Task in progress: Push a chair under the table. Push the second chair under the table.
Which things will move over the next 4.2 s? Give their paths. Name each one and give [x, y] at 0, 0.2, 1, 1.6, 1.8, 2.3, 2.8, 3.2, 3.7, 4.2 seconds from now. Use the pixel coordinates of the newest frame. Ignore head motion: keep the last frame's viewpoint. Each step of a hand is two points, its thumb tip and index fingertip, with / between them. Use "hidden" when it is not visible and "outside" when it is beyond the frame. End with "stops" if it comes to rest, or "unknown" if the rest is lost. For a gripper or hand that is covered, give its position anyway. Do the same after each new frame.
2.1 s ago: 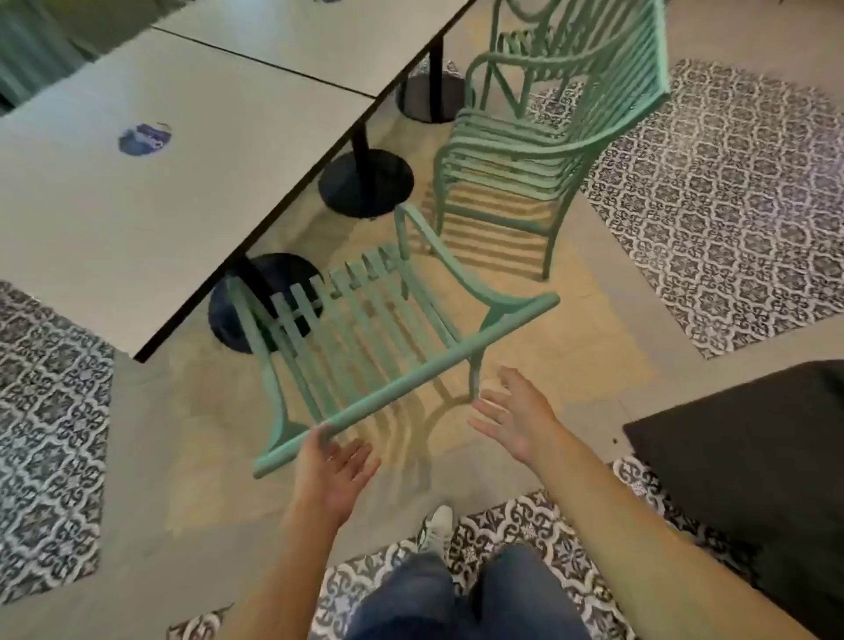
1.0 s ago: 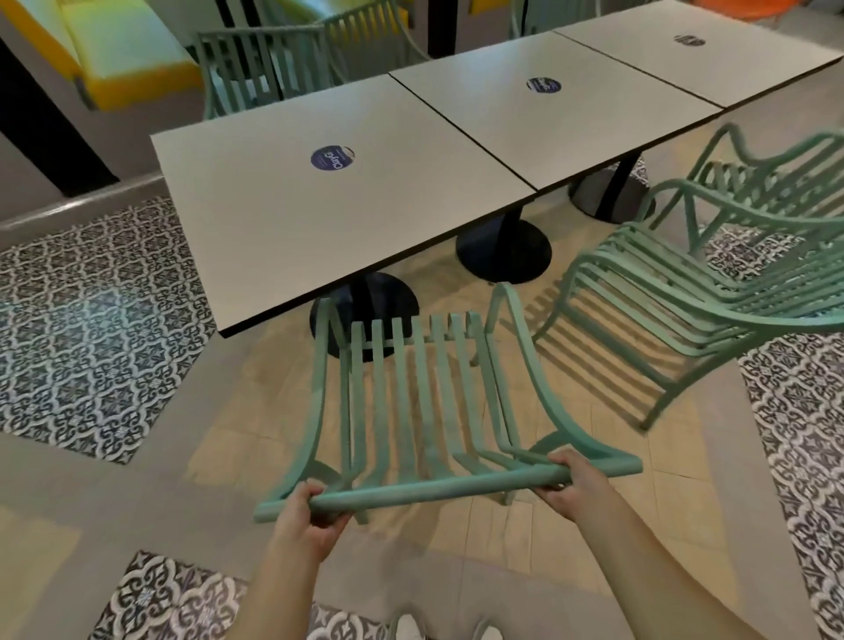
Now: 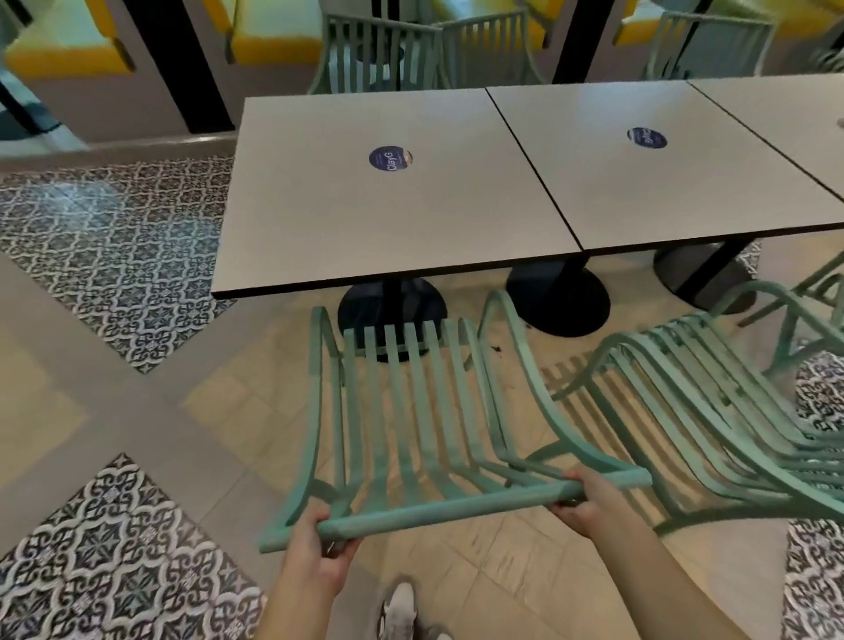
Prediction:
green slatted armchair: [411, 429] [422, 424] [431, 421] [417, 384] [415, 376] [415, 372] [527, 356] stops
green slatted armchair: [725, 416] [725, 416] [725, 416] [725, 416] [725, 416] [725, 416] [725, 416] [725, 416] [725, 416] [760, 424]
left hand: [335, 510]/[336, 512] [335, 503]/[342, 514] [425, 516]/[417, 494] [415, 454]/[408, 441] [415, 438]/[409, 429] [434, 418]/[427, 396] [656, 527]/[657, 535] outside outside outside
right hand: [553, 474]/[561, 475] [566, 466]/[576, 477] [511, 507]/[492, 478] [493, 439]/[479, 420] [492, 423]/[477, 404] [508, 408]/[511, 375] [817, 594]/[798, 583] outside outside outside

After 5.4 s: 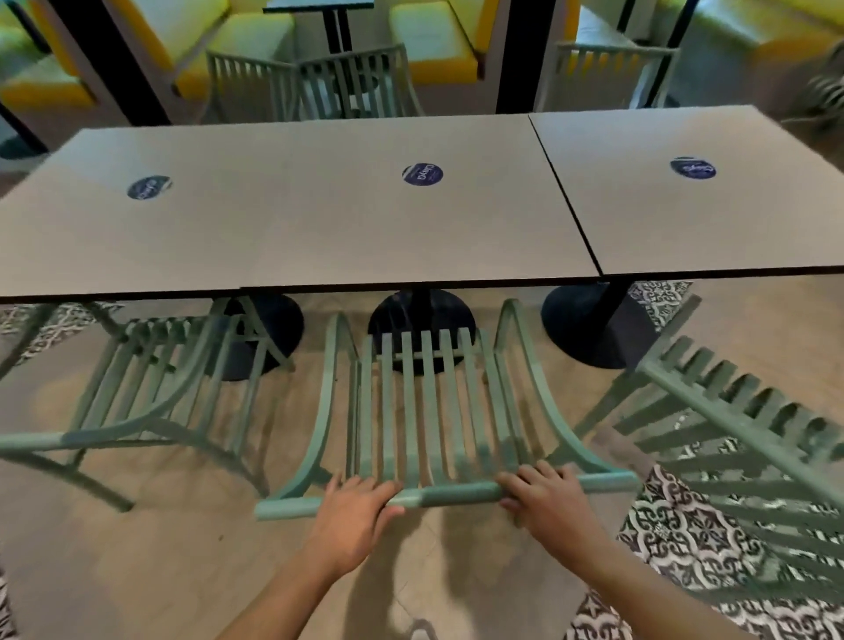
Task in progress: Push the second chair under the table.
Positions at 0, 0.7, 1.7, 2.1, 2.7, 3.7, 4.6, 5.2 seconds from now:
green slatted armchair: [425, 422] [426, 383] [424, 373] [420, 371] [431, 373] stops
green slatted armchair: [738, 442] [738, 442] [738, 442] [738, 442] [744, 448] [728, 469] [681, 397] [676, 373]
left hand: [403, 501]/[400, 489] [403, 420]/[405, 411] [333, 450]/[335, 424] [348, 432]/[342, 401] [816, 516]/[809, 478] [762, 424]/[764, 423] [812, 405]/[813, 411] [813, 362]/[779, 372]
right hand: [503, 502]/[504, 486] [489, 416]/[488, 403] [543, 408]/[534, 391] [525, 408]/[526, 381] outside outside outside outside

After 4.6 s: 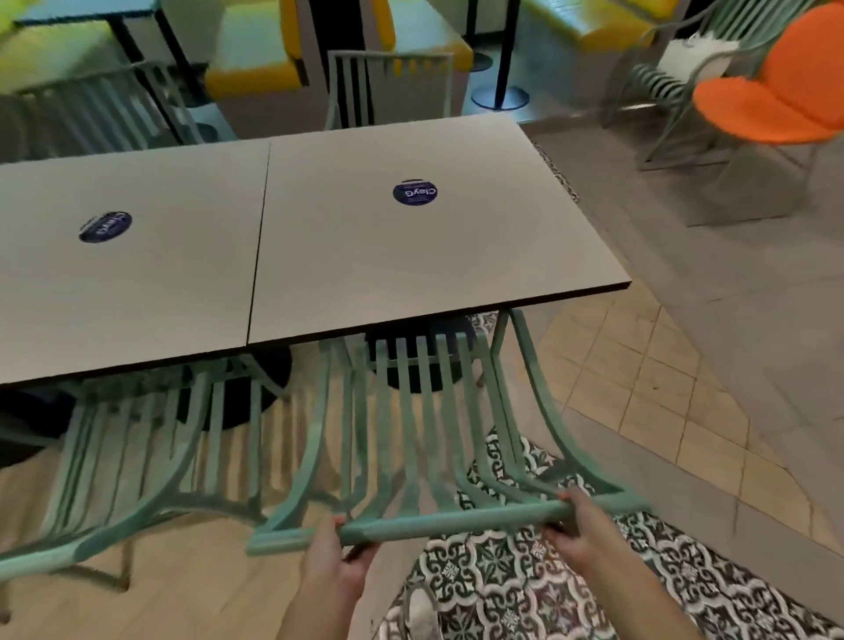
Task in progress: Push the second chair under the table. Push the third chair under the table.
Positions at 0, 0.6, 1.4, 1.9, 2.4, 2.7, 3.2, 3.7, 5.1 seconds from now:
green slatted armchair: [422, 442] [428, 400] [448, 394] [449, 391] [448, 388] outside stops
left hand: [353, 514]/[350, 523] [381, 451]/[369, 459] [410, 435]/[407, 444] [395, 440]/[399, 449] [397, 432]/[413, 455] [427, 390]/[441, 414] [603, 358]/[609, 361] [726, 260]/[712, 261] [508, 9]/[510, 12]
right hand: [549, 492]/[553, 498] [550, 422]/[555, 430] [572, 400]/[577, 408] [577, 399]/[581, 406] [582, 394]/[578, 402] [616, 403]/[615, 407] [753, 379]/[744, 362] [807, 273]/[791, 258] outside

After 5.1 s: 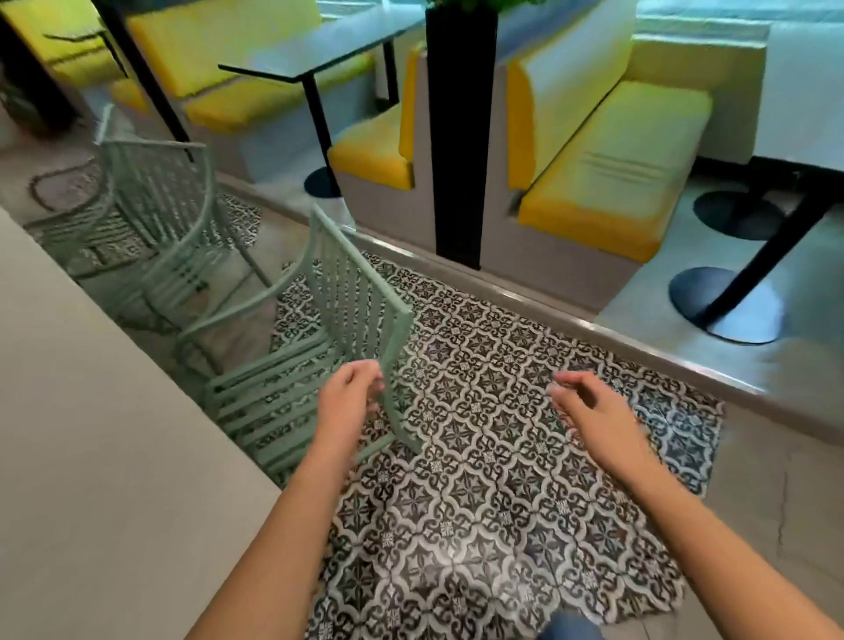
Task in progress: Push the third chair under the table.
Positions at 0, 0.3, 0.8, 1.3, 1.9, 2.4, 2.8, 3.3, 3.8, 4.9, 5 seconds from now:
green slatted armchair: [310, 363] [310, 363] [310, 363] [310, 363] [317, 361] [308, 370] [287, 388] [273, 401] [263, 415] [276, 419] [277, 421]
left hand: [377, 366]/[386, 370] [408, 291]/[412, 292] [387, 242]/[391, 243] [352, 245]/[342, 250] [371, 264]/[372, 286] [355, 266]/[359, 279] [327, 265]/[335, 284] [302, 269]/[313, 300] [289, 289]/[296, 313] [309, 288]/[307, 316] [311, 294]/[307, 317]
right hand: [552, 387]/[549, 372] [528, 279]/[521, 275] [455, 206]/[445, 203] [367, 199]/[350, 199] [342, 231]/[334, 244] [313, 227]/[316, 244] [284, 236]/[283, 255] [255, 245]/[256, 270] [242, 257]/[235, 283] [263, 262]/[251, 280] [258, 263]/[247, 278]

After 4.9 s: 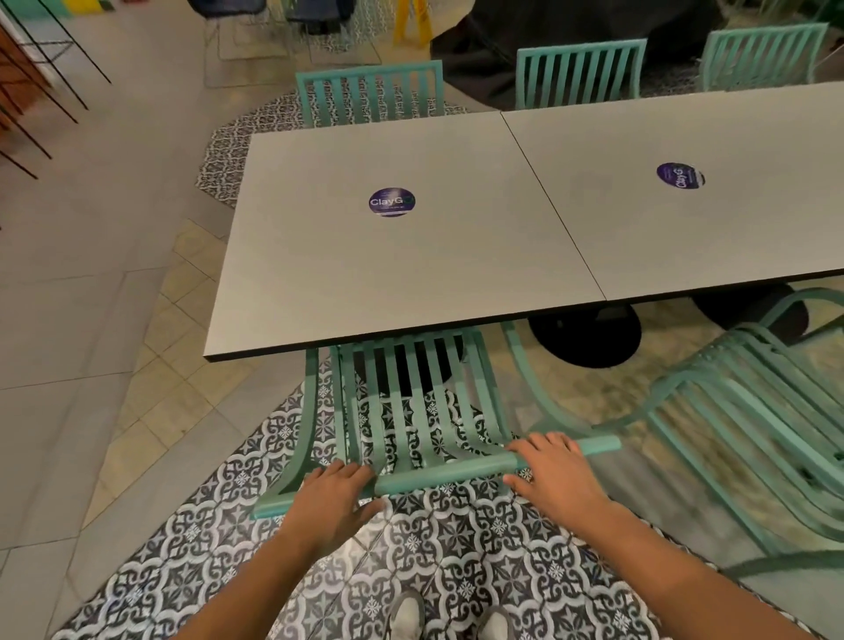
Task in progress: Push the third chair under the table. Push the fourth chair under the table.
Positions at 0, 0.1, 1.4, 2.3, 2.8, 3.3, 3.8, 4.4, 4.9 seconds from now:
green slatted armchair: [415, 416] [414, 417] [474, 401] stops
green slatted armchair: [778, 422] [778, 422] [778, 422] [778, 422] [778, 422] [778, 422] [792, 439] [788, 442] [772, 445]
left hand: [387, 499]/[376, 475] [381, 496]/[376, 474] outside outside outside outside outside outside outside
right hand: [503, 474]/[503, 448] [511, 469]/[509, 444] outside outside outside outside outside outside outside

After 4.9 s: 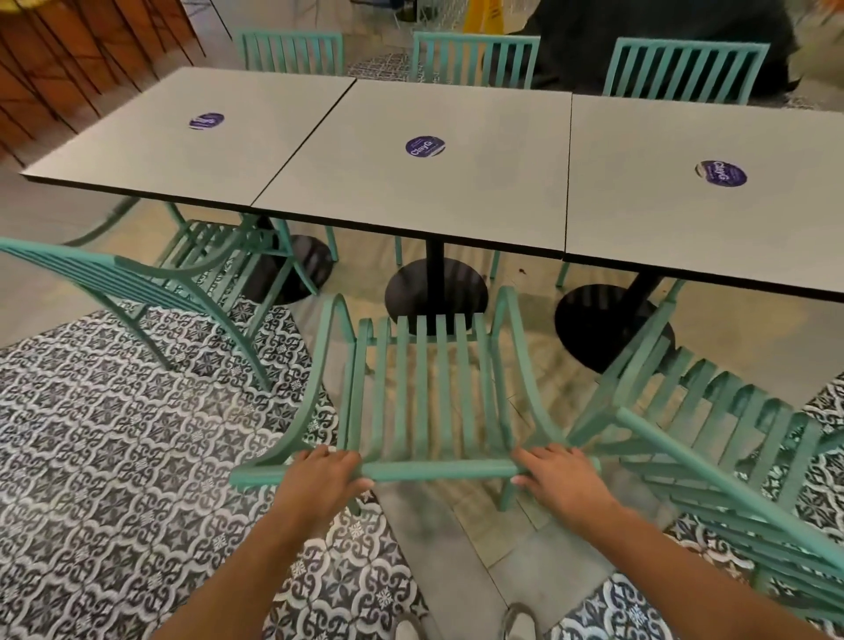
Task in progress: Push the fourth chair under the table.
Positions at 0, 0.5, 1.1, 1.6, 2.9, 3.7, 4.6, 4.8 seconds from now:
green slatted armchair: [419, 402] [397, 383] [385, 351] [384, 331] [398, 313] [399, 314] [403, 310] [401, 306]
left hand: [374, 473]/[361, 466] [299, 422]/[304, 419] [283, 360]/[280, 365] [296, 327]/[293, 330] [327, 294]/[321, 297] [330, 298]/[323, 298] [289, 288]/[297, 284] [300, 282]/[302, 278]
right hand: [511, 471]/[511, 450] [437, 468]/[445, 445] [389, 373]/[405, 386] [397, 339]/[411, 348] [418, 297]/[434, 306] [430, 317]/[438, 310] [433, 312]/[440, 306] [425, 312]/[438, 301]

